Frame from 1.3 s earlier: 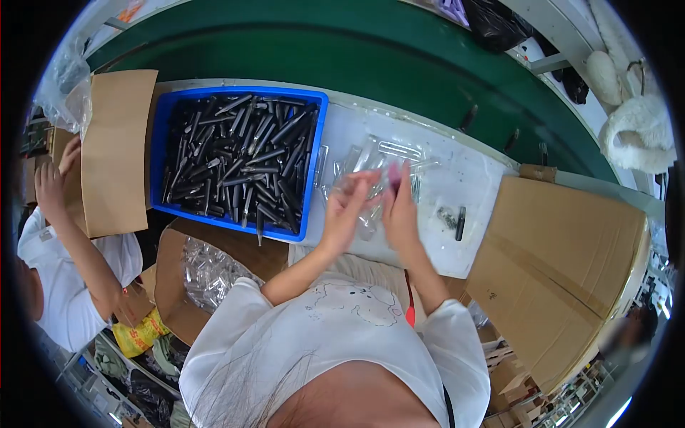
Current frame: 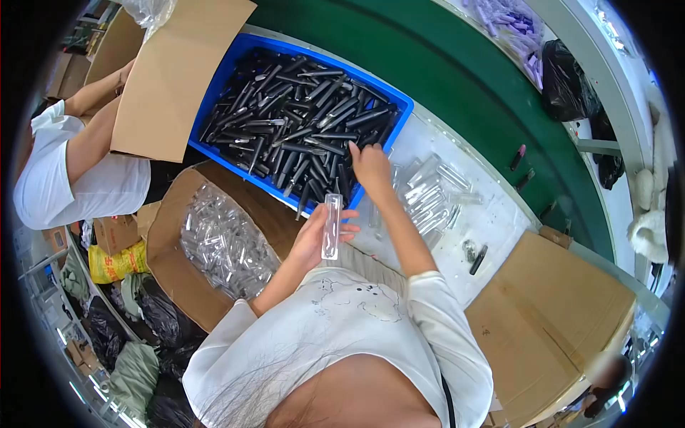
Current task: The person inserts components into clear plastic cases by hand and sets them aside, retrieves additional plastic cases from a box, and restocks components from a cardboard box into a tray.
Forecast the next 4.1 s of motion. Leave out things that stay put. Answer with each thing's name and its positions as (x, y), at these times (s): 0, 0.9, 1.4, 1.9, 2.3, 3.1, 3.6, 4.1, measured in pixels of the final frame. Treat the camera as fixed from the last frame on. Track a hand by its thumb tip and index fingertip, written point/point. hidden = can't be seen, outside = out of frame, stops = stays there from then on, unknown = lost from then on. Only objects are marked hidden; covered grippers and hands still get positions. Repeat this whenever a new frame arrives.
clear plastic case: (332, 227) (355, 187) (408, 212) (402, 230) (465, 238) (517, 152) stops
black pen-shaped component: hidden (369, 219) (442, 232) (408, 231) (469, 241) (516, 155) stops
clear plastic case: hidden hidden hidden hidden hidden (431, 195) (363, 203) (341, 183)
left hand: (323, 206)/(341, 207) (339, 195)/(345, 199) (412, 182)/(405, 187) (428, 221)/(438, 219) (446, 244)/(447, 226) (420, 208)/(413, 206) (348, 193)/(347, 202) (316, 171)/(321, 178)
right hand: (353, 148)/(365, 156) (365, 228)/(379, 210) (435, 237)/(452, 217) (418, 248)/(410, 231) (459, 254)/(487, 227) (517, 156)/(525, 152) (432, 109)/(436, 98) (401, 122)/(412, 116)

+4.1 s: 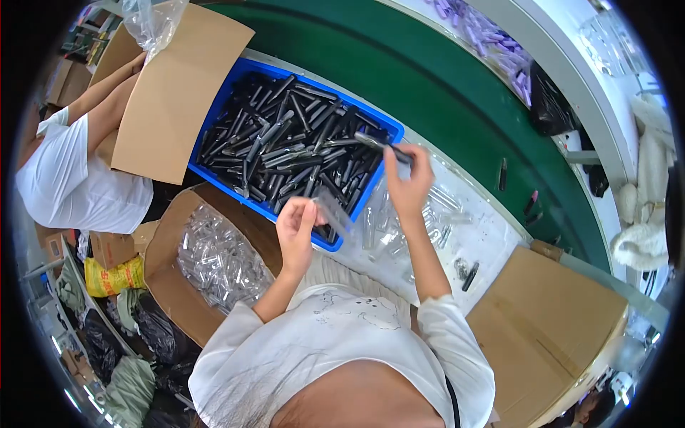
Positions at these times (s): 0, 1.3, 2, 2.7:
clear plastic case: (334, 214) (469, 216) (509, 137) (494, 153)
black pen-shaped component: (385, 149) (471, 223) (510, 141) (494, 158)
clear plastic case: hidden hidden (403, 212) (408, 234)
left hand: (311, 204)/(316, 210) (461, 209)/(459, 208) (392, 198)/(391, 203) (392, 220)/(392, 228)
right hand: (390, 154)/(400, 149) (466, 233)/(478, 203) (511, 144)/(517, 135) (494, 156)/(501, 147)

